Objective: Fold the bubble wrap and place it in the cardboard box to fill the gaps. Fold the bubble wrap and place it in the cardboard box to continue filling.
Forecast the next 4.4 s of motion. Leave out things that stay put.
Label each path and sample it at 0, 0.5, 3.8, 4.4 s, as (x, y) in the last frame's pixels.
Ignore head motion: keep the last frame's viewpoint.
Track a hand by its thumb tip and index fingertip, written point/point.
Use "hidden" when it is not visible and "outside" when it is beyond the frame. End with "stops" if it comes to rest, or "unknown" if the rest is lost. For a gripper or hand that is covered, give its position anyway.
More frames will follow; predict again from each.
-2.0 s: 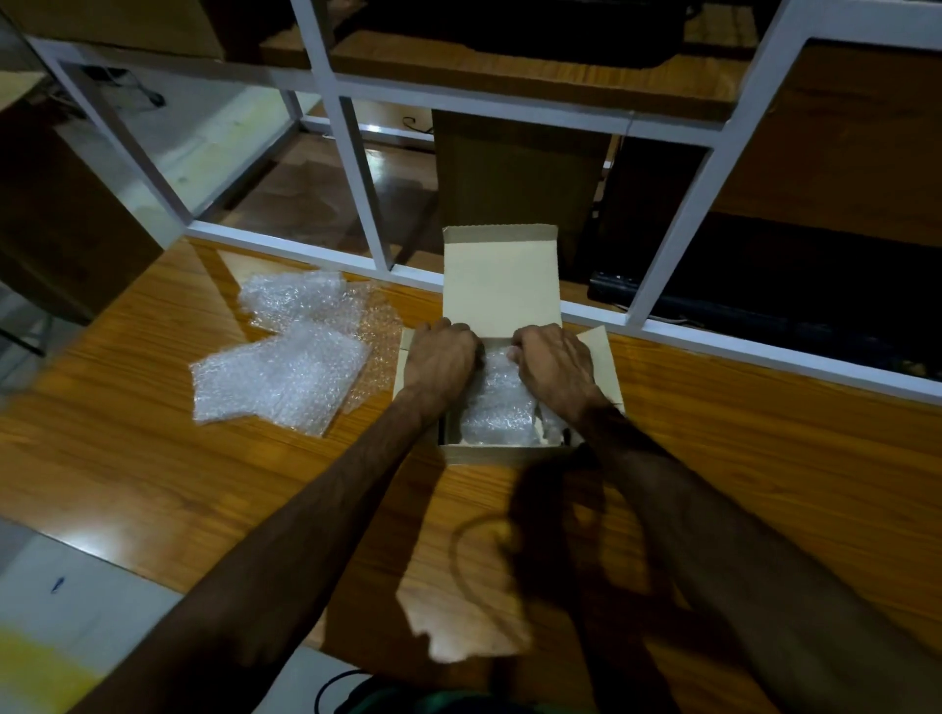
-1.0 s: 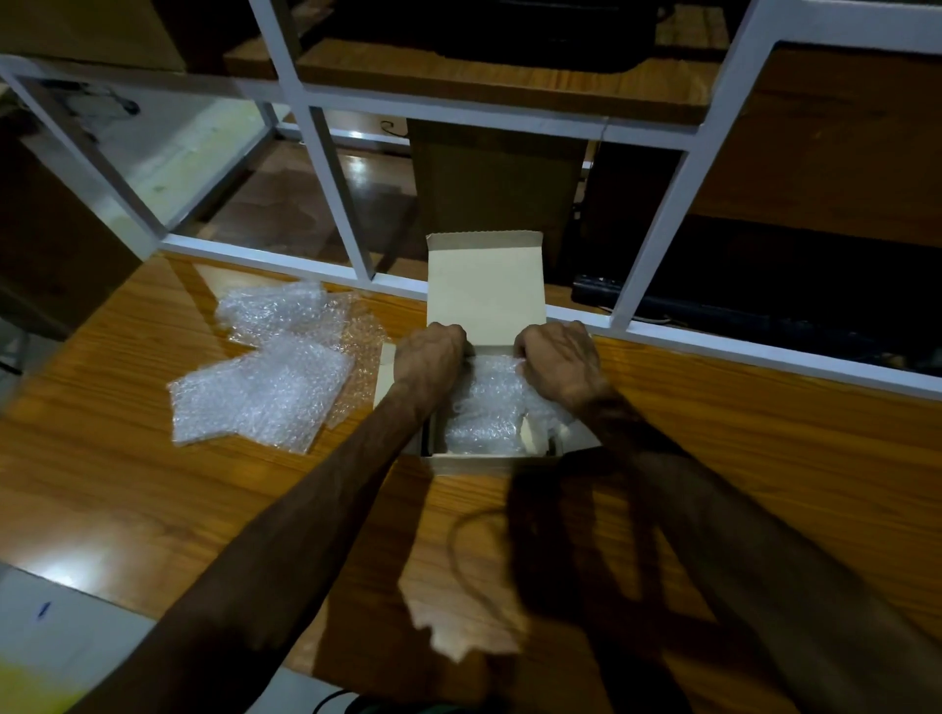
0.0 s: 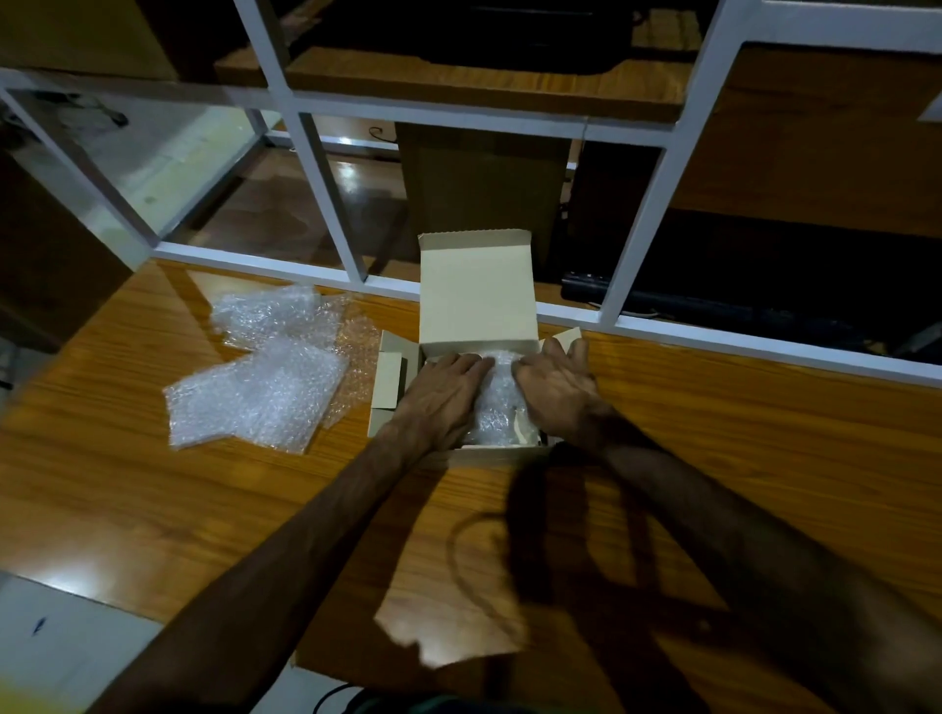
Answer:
left hand: (486, 408)/(485, 358) (497, 398)/(495, 351) (465, 393)/(467, 384) (352, 518)/(355, 512)
right hand: (531, 390)/(524, 382) (519, 395)/(521, 374) (536, 384)/(511, 363) (451, 473)/(447, 470)

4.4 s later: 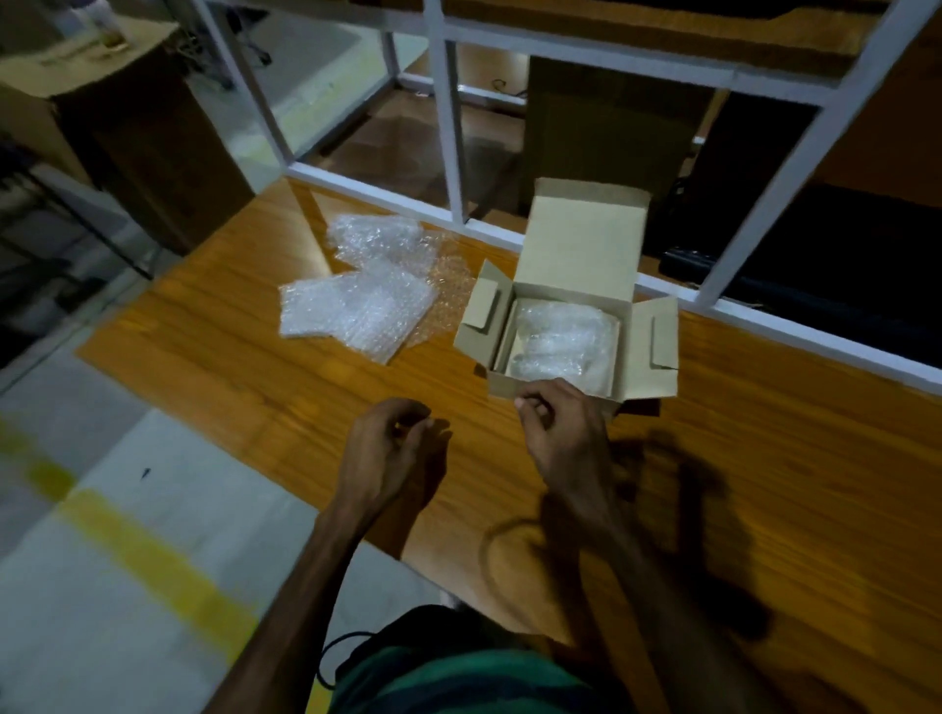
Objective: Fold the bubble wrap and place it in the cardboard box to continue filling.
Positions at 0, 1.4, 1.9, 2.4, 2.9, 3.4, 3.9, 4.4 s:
long clear bubble wrap sheet: (439, 289) (429, 274) (408, 277) (443, 316) (518, 343) (524, 331) (488, 352) (480, 369)
whitish rectangular bubble wrap sheet: (383, 311) (390, 297) (358, 330) (349, 371) stops
left hand: (426, 418)/(430, 414) (410, 314)/(408, 315) (394, 335)/(397, 336) (386, 305)/(383, 264) (507, 330)/(519, 287) (452, 300)/(444, 268) (343, 305)/(341, 313) (299, 331)/(300, 330)
right hand: (523, 401)/(520, 398) (431, 357)/(427, 356) (408, 279)/(403, 301) (440, 293)/(436, 288) (515, 328)/(514, 338) (623, 309)/(620, 316) (627, 325)/(626, 330) (629, 347)/(624, 351)

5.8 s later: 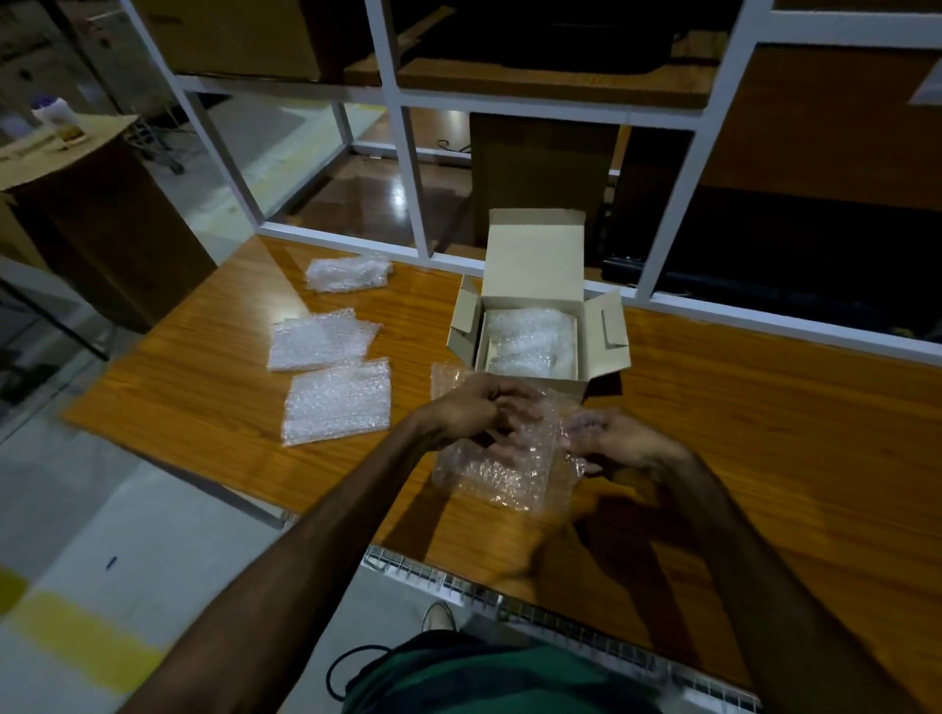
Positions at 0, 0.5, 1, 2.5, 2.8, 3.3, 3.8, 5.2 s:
long clear bubble wrap sheet: (503, 446) (509, 443) (500, 443) (507, 444) (519, 465) (529, 465) (504, 480) (518, 445)
left hand: (499, 428)/(532, 404) (454, 400)/(461, 385) (456, 423)/(438, 389) (525, 478)/(523, 488) (484, 453)/(479, 446) (517, 479)/(480, 484) (468, 454)/(476, 450) (494, 426)/(486, 433)
right hand: (565, 446)/(556, 437) (562, 435)/(569, 417) (534, 426)/(562, 401) (532, 416)/(525, 428) (545, 454)/(549, 415) (567, 439)/(551, 404) (513, 452)/(504, 441) (531, 419)/(517, 405)

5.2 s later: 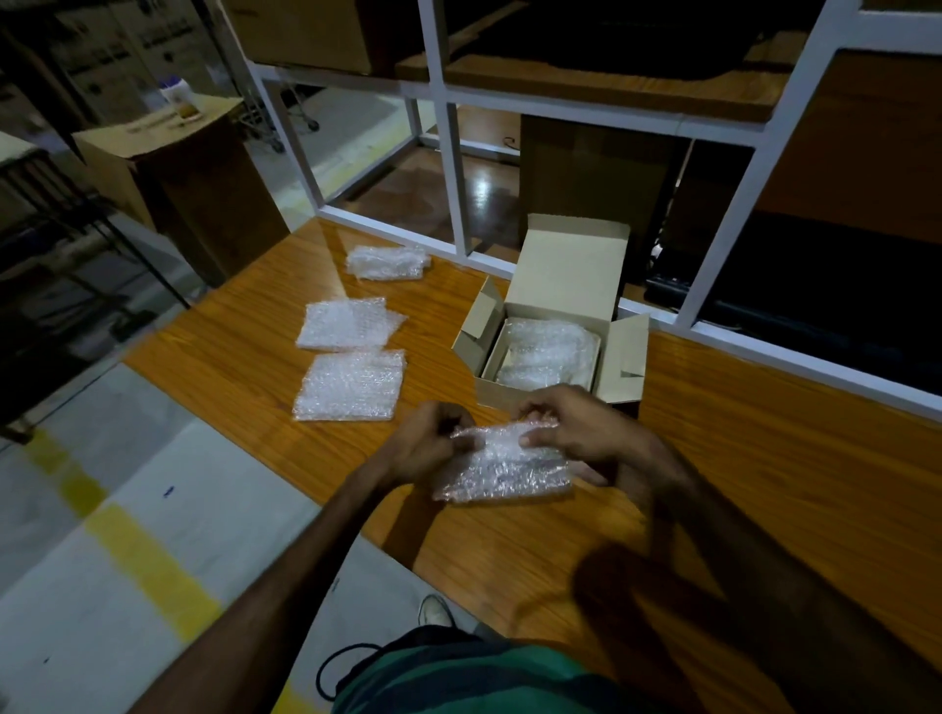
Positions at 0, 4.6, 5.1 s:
long clear bubble wrap sheet: (503, 462) (534, 372) (526, 372)
left hand: (482, 438)/(473, 444) (504, 396)/(496, 386) (516, 401)/(520, 372)
right hand: (521, 438)/(511, 421) (547, 348)/(517, 341) (525, 375)/(535, 370)

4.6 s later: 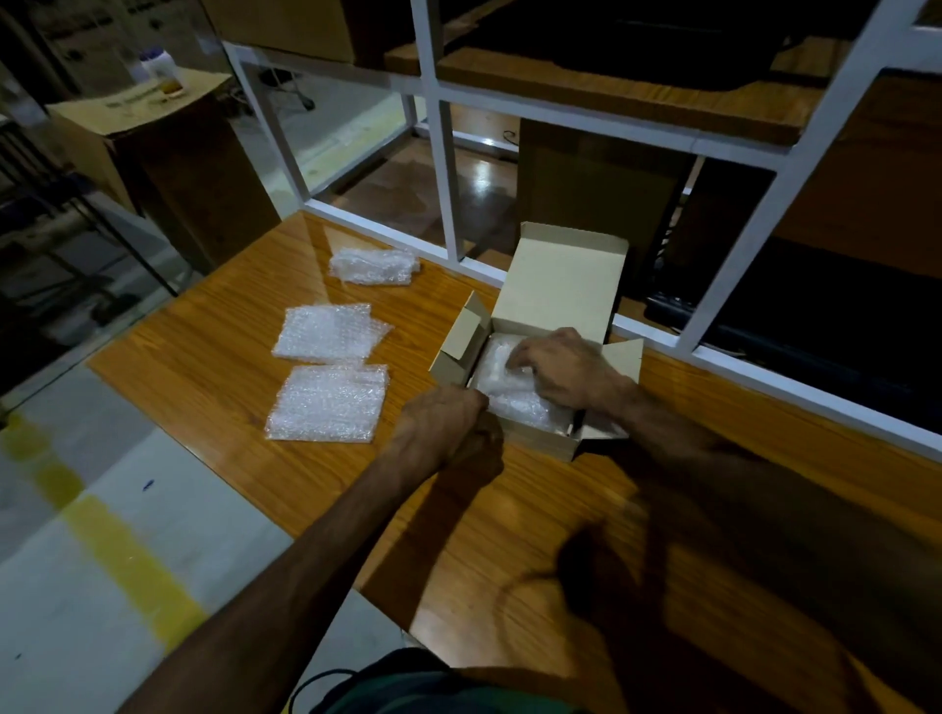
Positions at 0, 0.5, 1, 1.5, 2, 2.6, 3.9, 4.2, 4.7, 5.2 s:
long clear bubble wrap sheet: (524, 397) (515, 399) (502, 407) stops
whitish rectangular bubble wrap sheet: (328, 403) (328, 403) (328, 403) (327, 403) (330, 399) (324, 415) (347, 457) (332, 481) (358, 468) (383, 475)
left hand: (490, 425)/(482, 413) (503, 431)/(508, 398) (450, 423)/(452, 405) (326, 447)/(325, 416) (320, 397)/(321, 407) (291, 368)/(299, 375) (352, 411)/(381, 419) (320, 406)/(336, 410) (323, 380)/(317, 379) (328, 418)/(320, 418)
right hand: (539, 372)/(507, 362) (514, 403)/(525, 396) (518, 393)/(511, 393) (377, 444)/(371, 449) (327, 389)/(367, 367) (348, 381)/(377, 389) (376, 417)/(355, 402) (329, 437)/(344, 391) (385, 441)/(403, 421) (419, 473)/(427, 460)

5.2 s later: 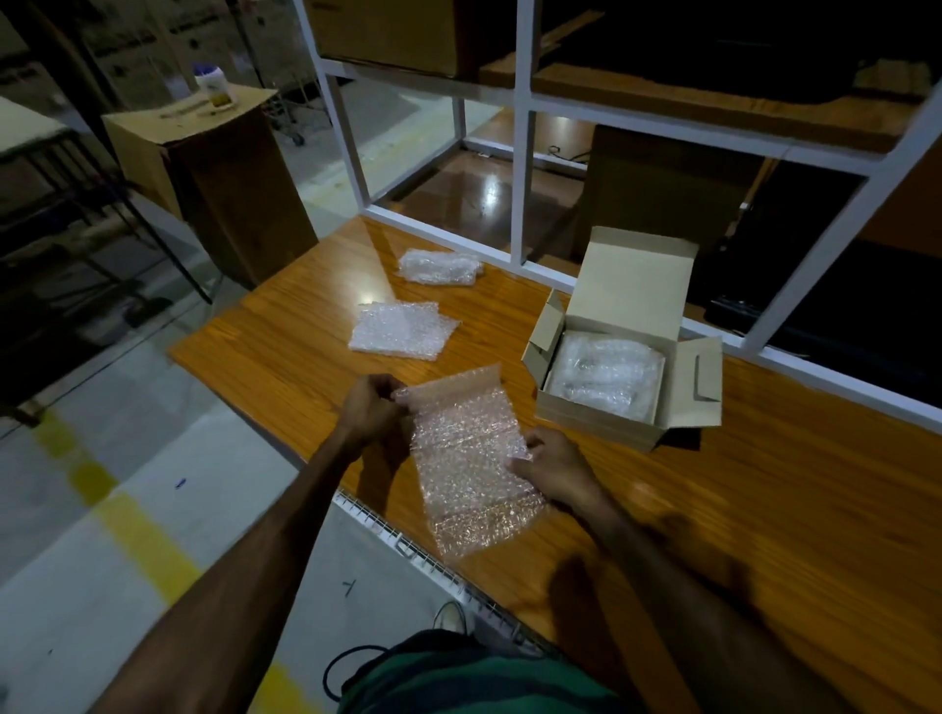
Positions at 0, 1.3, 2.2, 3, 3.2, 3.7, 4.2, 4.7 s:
whitish rectangular bubble wrap sheet: (471, 461) (472, 474) (493, 498) (490, 485) (507, 484) (613, 395) stops
left hand: (417, 405)/(409, 405) (438, 450)/(435, 438) (440, 497)/(450, 474) (443, 457)/(459, 452) (481, 489)/(479, 454) (573, 391)/(582, 372) (588, 390)/(600, 369) (575, 389)/(590, 360)
right hand: (507, 459)/(514, 447) (487, 447)/(475, 421) (551, 490)/(519, 474) (519, 487)/(517, 477) (518, 493)/(517, 451) (629, 411)/(629, 398) (638, 398)/(632, 384) (635, 407)/(639, 365)

